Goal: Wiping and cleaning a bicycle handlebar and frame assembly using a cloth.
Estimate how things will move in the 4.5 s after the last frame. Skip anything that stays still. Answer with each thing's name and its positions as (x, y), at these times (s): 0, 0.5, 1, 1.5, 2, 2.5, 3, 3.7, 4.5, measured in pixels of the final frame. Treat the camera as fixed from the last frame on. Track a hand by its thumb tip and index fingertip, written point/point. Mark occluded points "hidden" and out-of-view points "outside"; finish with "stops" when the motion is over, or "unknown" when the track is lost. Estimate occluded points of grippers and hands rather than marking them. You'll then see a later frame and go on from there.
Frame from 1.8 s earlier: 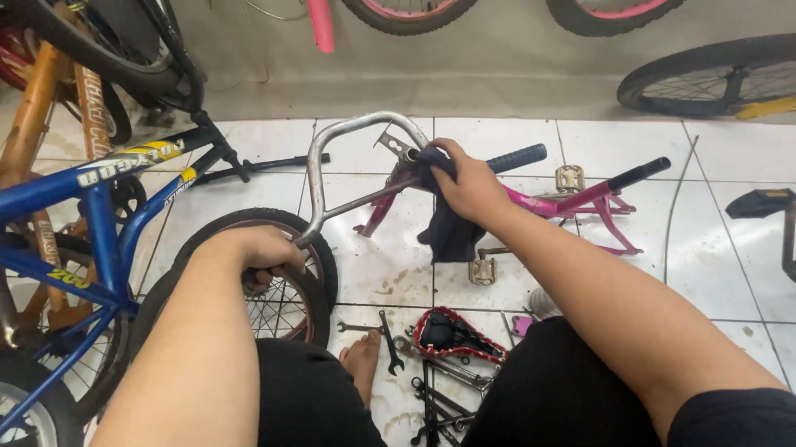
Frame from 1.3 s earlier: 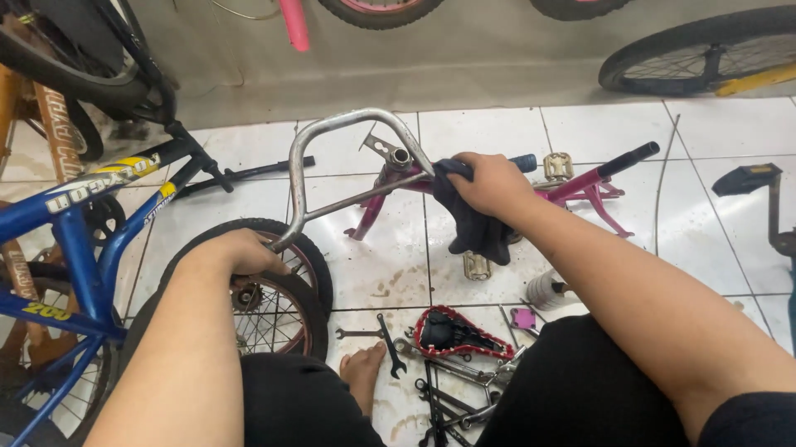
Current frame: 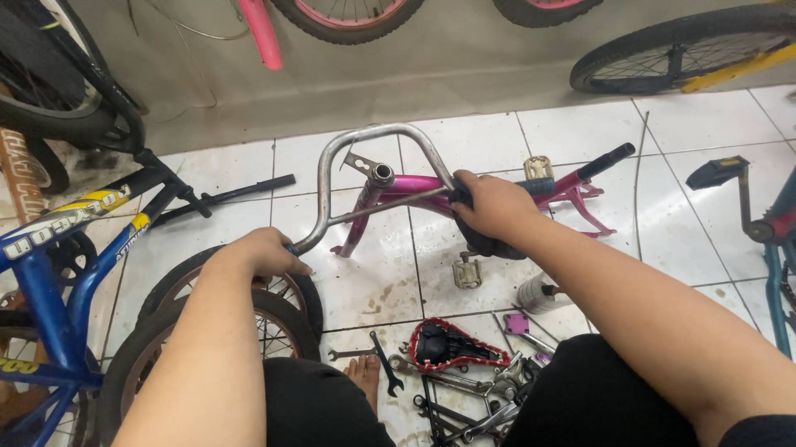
dark cleaning cloth: (485, 233) (487, 236) (487, 229) (492, 223) (494, 221) (505, 223) (459, 236) (428, 227) (457, 232)
left hand: (300, 267)/(292, 266) (286, 269)/(280, 263) (308, 281)/(292, 283) (318, 286)/(301, 293) (324, 267)/(305, 275) (326, 255)/(303, 271) (323, 255)/(296, 278) (318, 261)/(293, 279) (324, 262)/(296, 279)
right hand: (458, 206)/(459, 176) (458, 207)/(459, 180) (467, 201)/(466, 175) (487, 206)/(475, 175) (492, 205)/(473, 174) (497, 200)/(487, 174) (475, 208)/(473, 178) (443, 198)/(450, 173) (470, 196)/(465, 182)

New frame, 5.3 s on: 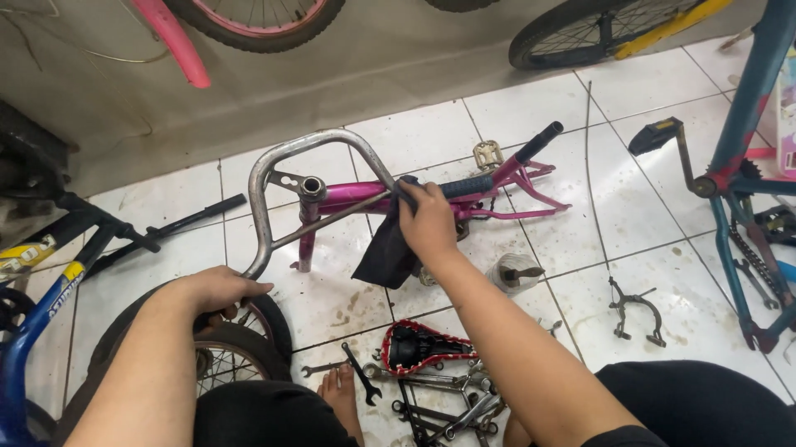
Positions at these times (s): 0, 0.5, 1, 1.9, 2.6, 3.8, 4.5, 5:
silver bicycle handlebar with dark grips: (328, 206) (327, 208) (331, 205) (328, 210) (333, 201) (325, 181) (373, 124) (398, 147)
dark cleaning cloth: (388, 246) (378, 229) (394, 216) (274, 305) (289, 239) (275, 234) (351, 197) (365, 208)
left hand: (266, 285)/(242, 306) (272, 289)/(248, 311) (269, 294)/(249, 310) (248, 299)/(237, 301) (249, 300)/(244, 292) (226, 296)/(231, 270) (313, 255)/(303, 249) (334, 259)/(321, 252)
right hand: (404, 201)/(401, 186) (376, 215)/(371, 193) (371, 219)/(353, 201) (276, 271)/(260, 256) (285, 248)/(257, 241) (294, 232)/(254, 228) (353, 110)/(340, 96) (346, 159)/(336, 129)

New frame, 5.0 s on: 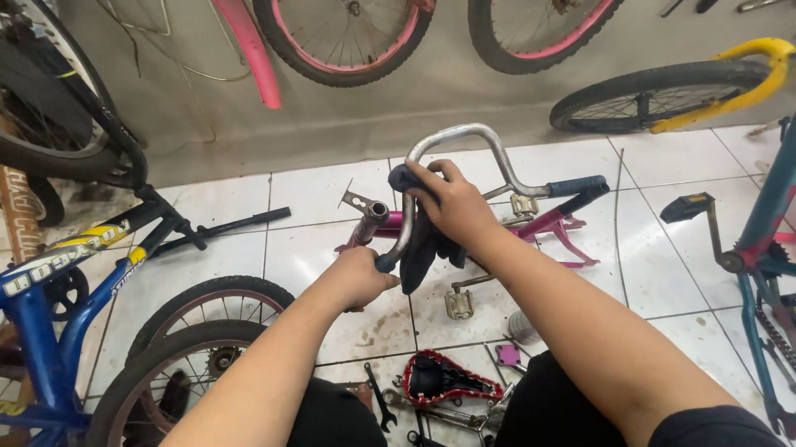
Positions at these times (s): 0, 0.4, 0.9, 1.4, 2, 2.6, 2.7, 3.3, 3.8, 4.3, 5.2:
silver bicycle handlebar with dark grips: (460, 186) (443, 204) (442, 207) (439, 211) (439, 205) (435, 190) (434, 190) (419, 198) stops
dark cleaning cloth: (423, 236) (416, 254) (416, 256) (421, 252) (423, 241) (450, 215) (446, 209) (453, 221) (454, 223) (494, 146) (392, 216)
left hand: (389, 277)/(375, 270) (381, 301)/(373, 299) (391, 304)/(375, 300) (384, 311)/(373, 309) (365, 302)/(363, 292) (349, 288)/(348, 267) (345, 287)/(343, 264) (345, 282)/(335, 264) (339, 281)/(332, 262) (340, 279)/(335, 255) (344, 281)/(336, 256)
right hand: (413, 190)/(409, 164) (398, 220)/(390, 193) (401, 210)/(391, 184) (406, 193)/(400, 174) (419, 178)/(415, 157) (465, 143)/(467, 122) (452, 146)/(456, 124) (465, 154)/(467, 146) (475, 166)/(477, 151) (455, 167)/(475, 118) (388, 206)/(394, 177)

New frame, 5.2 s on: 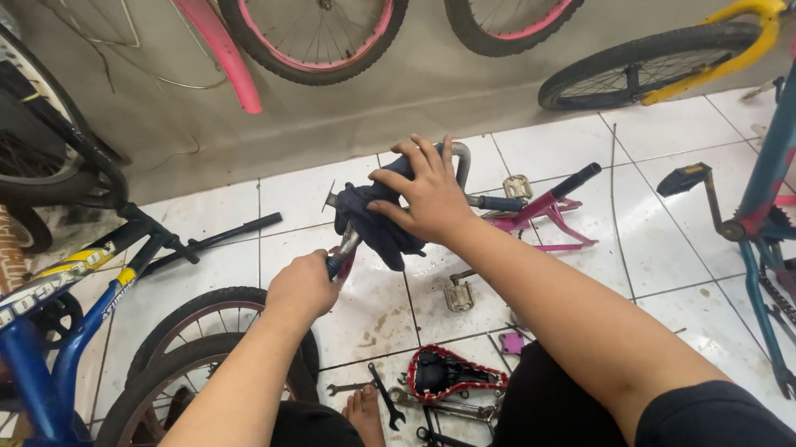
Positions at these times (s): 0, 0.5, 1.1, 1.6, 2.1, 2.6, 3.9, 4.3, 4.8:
silver bicycle handlebar with dark grips: (408, 196) (403, 191) (404, 193) (404, 192) (397, 194) (390, 202) (395, 190) (405, 175) (418, 171)
dark cleaning cloth: (377, 214) (431, 191) (426, 161) (426, 195) (431, 217) (449, 236) (435, 192) (442, 186) (458, 179)
left hand: (332, 285)/(323, 260) (329, 285)/(321, 262) (332, 287)/(319, 266) (319, 289)/(310, 267) (298, 281)/(298, 256) (290, 276)/(287, 246) (319, 278)/(300, 259) (316, 237)/(310, 241) (354, 234)/(342, 237)
right hand: (371, 204)/(375, 174) (467, 136)/(465, 136) (373, 184)/(358, 167) (449, 136)/(443, 134) (397, 156)/(420, 171) (412, 197)/(413, 184) (435, 129)/(449, 136) (450, 146)/(458, 126) (486, 130)/(477, 124)

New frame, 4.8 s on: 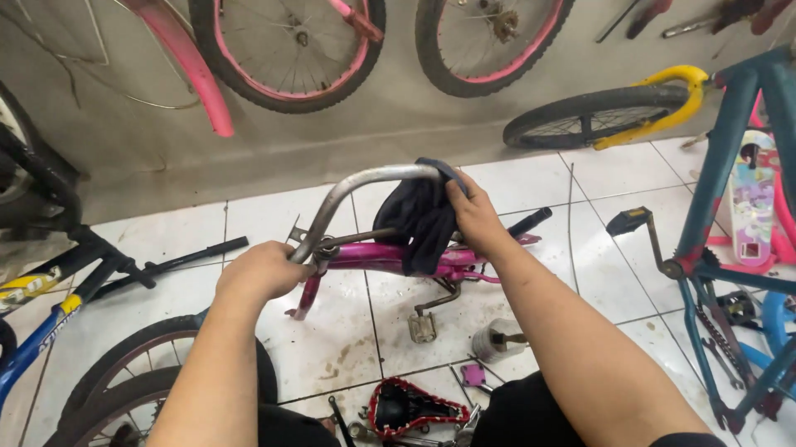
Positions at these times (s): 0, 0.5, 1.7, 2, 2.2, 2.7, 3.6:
silver bicycle handlebar with dark grips: (379, 214) (385, 218) (384, 229) (382, 216) (379, 217) (374, 245) (360, 254)
dark cleaning cloth: (419, 220) (435, 231) (456, 257) (429, 215) (433, 227) (440, 271) (443, 292)
left hand: (312, 276)/(300, 277) (325, 281)/(313, 281) (315, 288)/(304, 298) (314, 283)/(306, 292) (307, 280)/(298, 289) (290, 285)/(287, 282) (275, 280)/(284, 286)
right hand: (445, 176)/(438, 169) (464, 170)/(445, 187) (428, 200)/(423, 201) (430, 174)/(445, 158) (427, 182)/(441, 157) (425, 246)/(424, 240) (396, 264)/(403, 264)

